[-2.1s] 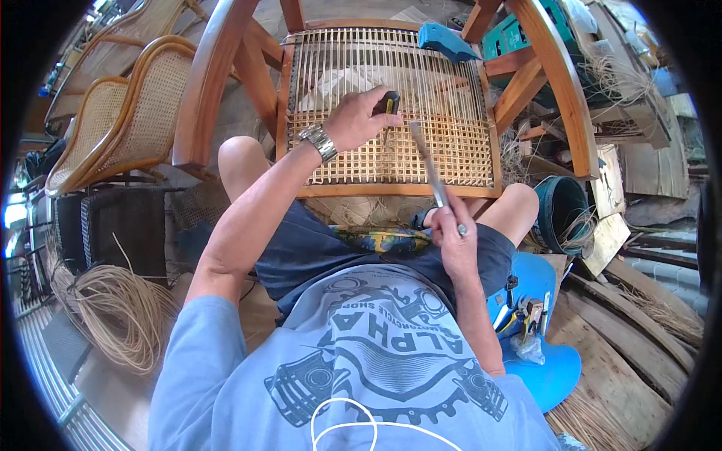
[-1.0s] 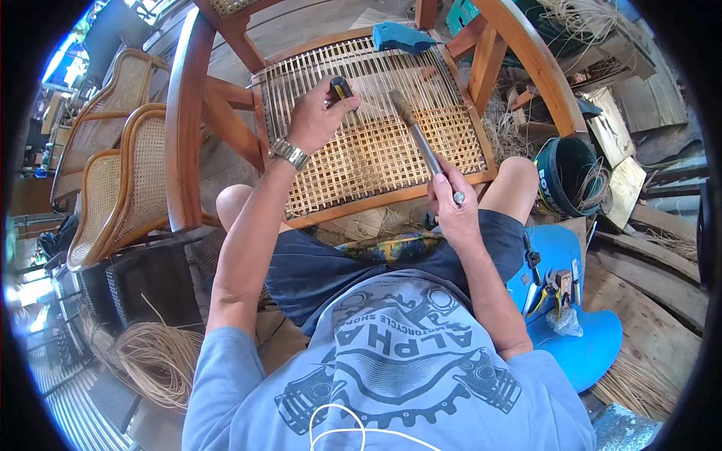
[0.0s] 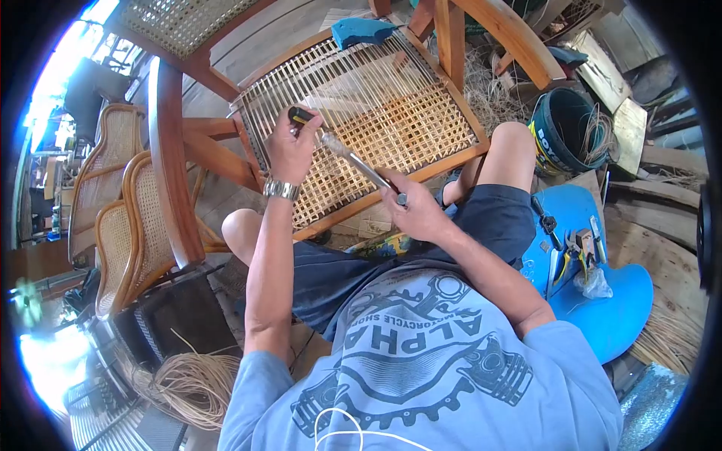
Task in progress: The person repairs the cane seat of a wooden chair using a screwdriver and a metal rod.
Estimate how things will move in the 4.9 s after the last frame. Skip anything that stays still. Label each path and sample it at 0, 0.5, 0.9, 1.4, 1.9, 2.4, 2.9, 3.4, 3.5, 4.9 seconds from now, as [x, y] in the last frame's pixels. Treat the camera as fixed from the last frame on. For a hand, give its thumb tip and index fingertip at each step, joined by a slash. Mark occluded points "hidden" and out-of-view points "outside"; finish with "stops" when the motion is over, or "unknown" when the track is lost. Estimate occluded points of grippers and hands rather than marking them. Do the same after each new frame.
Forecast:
black and yellow screwdriver: [305, 118] [310, 104] [325, 94] [325, 93] [323, 94] [310, 92] [327, 93] [311, 101] [304, 103] [325, 116]
metal rod: [362, 167] [381, 132] [395, 128] [421, 128] [421, 122] [413, 118] [394, 124] [355, 161] [355, 169] [408, 158]
left hand: [319, 116]/[311, 113] [326, 102]/[316, 98] [339, 96]/[326, 92] [340, 96]/[329, 94] [338, 95]/[325, 91] [326, 91]/[309, 95] [343, 99]/[328, 97] [325, 103]/[311, 104] [321, 104]/[306, 105] [338, 120]/[329, 115]
right hand: [381, 193]/[374, 177] [403, 148]/[392, 139] [416, 137]/[407, 129] [442, 143]/[430, 137] [441, 138]/[429, 130] [435, 138]/[424, 127] [416, 147]/[408, 135] [373, 184]/[369, 163] [376, 194]/[371, 174] [430, 182]/[422, 168]

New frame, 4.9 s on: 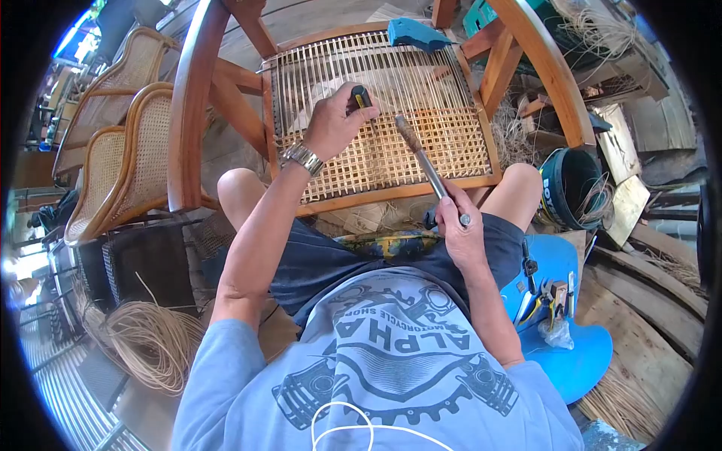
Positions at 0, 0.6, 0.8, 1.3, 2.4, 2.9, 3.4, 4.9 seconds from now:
black and yellow screwdriver: [362, 103] [380, 109] [364, 106] [381, 120] [324, 141] [343, 105] [349, 99] [369, 79]
metal rod: [429, 168] [445, 166] [443, 177] [425, 184] [467, 210] [382, 193] [376, 180] [445, 139]
left hand: [374, 111]/[366, 103] [391, 119]/[378, 109] [381, 114]/[372, 108] [392, 131]/[383, 117] [337, 139]/[332, 132] [361, 108]/[349, 102] [366, 103]/[353, 96] [382, 85]/[369, 80]
right hand: [443, 197]/[438, 182] [453, 196]/[447, 182] [456, 205]/[448, 191] [451, 206]/[443, 192] [474, 243]/[471, 224] [399, 216]/[394, 197] [391, 199]/[389, 178] [455, 165]/[452, 153]

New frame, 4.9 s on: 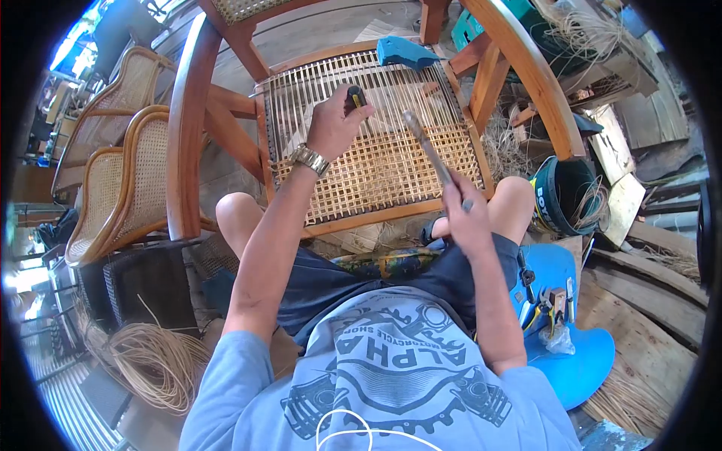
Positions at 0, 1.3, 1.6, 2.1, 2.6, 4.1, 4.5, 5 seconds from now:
black and yellow screwdriver: [359, 103] [370, 109] [369, 105] [372, 116] [376, 120] [369, 123] [377, 144] [362, 161]
metal rod: [435, 159] [453, 148] [440, 163] [450, 169] [429, 187] [454, 187] [453, 190] [402, 253]
left hand: [372, 108]/[359, 103] [385, 117]/[371, 109] [386, 118]/[372, 109] [384, 128]/[376, 116] [386, 134]/[378, 123] [386, 133]/[370, 121] [393, 152]/[374, 142] [376, 168]/[369, 160]
right hand: [447, 185]/[443, 172] [465, 168]/[455, 158] [455, 182]/[446, 171] [468, 191]/[457, 181] [451, 203]/[438, 194] [474, 210]/[462, 198] [472, 214]/[462, 199] [421, 279]/[415, 259]

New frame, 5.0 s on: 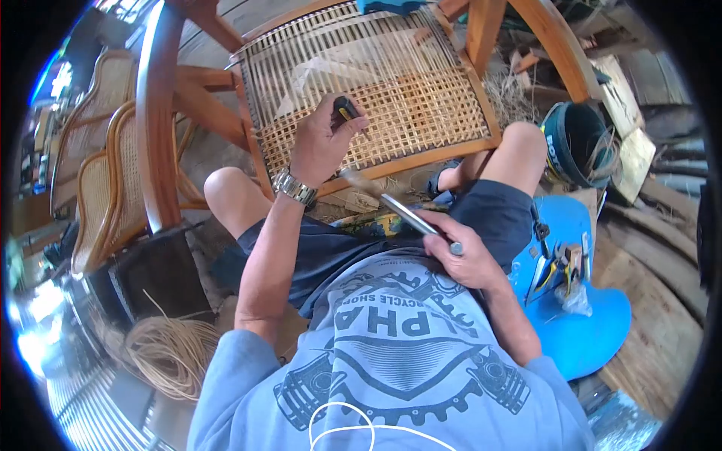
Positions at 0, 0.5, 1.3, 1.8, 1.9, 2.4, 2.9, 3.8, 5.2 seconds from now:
black and yellow screwdriver: [347, 114] [341, 104] [328, 83] [330, 73] [331, 72] [323, 63] [336, 55] [355, 52] [364, 71]
metal rod: [403, 211] [397, 185] [383, 173] [378, 163] [391, 140] [403, 137] [433, 103] [431, 113] [432, 134]
left hand: [364, 120]/[356, 112] [356, 108]/[348, 102] [352, 87]/[342, 78] [347, 76]/[335, 70] [347, 76]/[335, 70] [344, 65]/[333, 58] [354, 57]/[343, 52] [378, 61]/[359, 52] [379, 83]/[367, 71]
right hand: [426, 239]/[418, 216] [413, 214]/[404, 190] [411, 198]/[403, 176] [401, 184]/[392, 163] [408, 173]/[401, 157] [422, 166]/[417, 147] [449, 124]/[437, 117] [451, 140]/[440, 126] [456, 159]/[446, 143]

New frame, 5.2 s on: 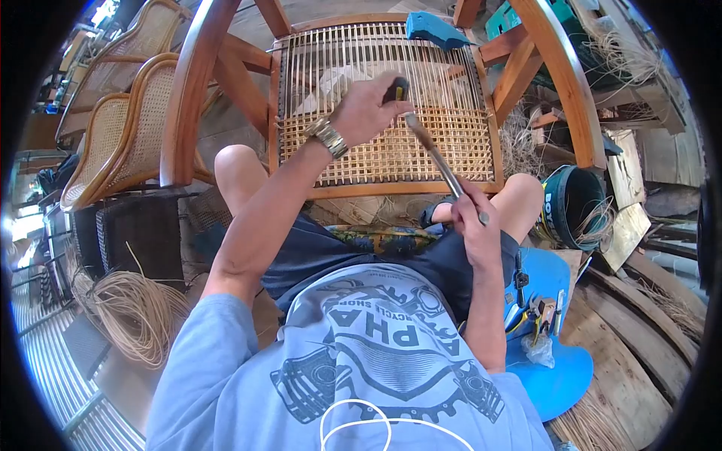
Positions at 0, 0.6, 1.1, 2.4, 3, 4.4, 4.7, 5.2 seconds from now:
black and yellow screwdriver: [398, 94] [386, 103] [406, 107] [402, 126] [396, 140] [399, 135] [342, 111] [389, 148]
metal rod: [443, 167] [438, 193] [446, 176] [466, 199] [466, 220] [435, 206] [469, 198] [415, 238]
left hand: [409, 108]/[401, 94] [398, 115]/[390, 103] [414, 121]/[410, 107] [414, 141]/[411, 129] [406, 154]/[405, 140] [406, 152]/[403, 135] [360, 113]/[352, 106] [403, 160]/[395, 144]
right hand: [460, 194]/[454, 178] [450, 226]/[447, 209] [456, 199]/[449, 185] [471, 226]/[466, 208] [475, 254]/[472, 234] [450, 238]/[446, 218] [480, 233]/[475, 210] [430, 263]/[426, 240]

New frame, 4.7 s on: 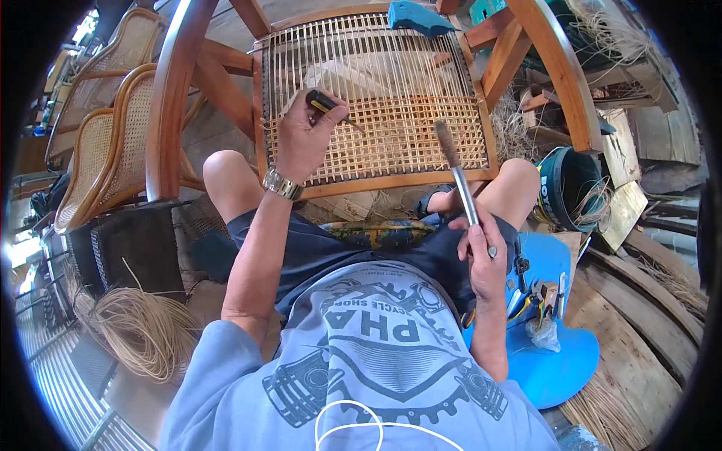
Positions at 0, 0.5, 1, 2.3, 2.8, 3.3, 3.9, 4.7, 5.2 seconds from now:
black and yellow screwdriver: [327, 107] [378, 142] [369, 121] [369, 101] [354, 84] [360, 79] [355, 68] [376, 74] [383, 73]
metal rod: [464, 187] [411, 232] [404, 214] [424, 172] [386, 180] [383, 171] [388, 169] [428, 145] [387, 170]
left hand: [346, 108]/[337, 102] [393, 153]/[384, 138] [384, 130]/[374, 120] [385, 112]/[378, 100] [370, 88]/[360, 81] [376, 84]/[368, 77] [375, 73]/[366, 66] [390, 84]/[382, 71] [397, 84]/[390, 74]
right hand: [478, 223]/[471, 200] [429, 257]/[422, 234] [420, 237]/[415, 215] [438, 207]/[436, 184] [402, 208]/[399, 187] [393, 196]/[389, 175] [403, 200]/[401, 178] [438, 177]/[438, 159] [412, 199]/[405, 177]

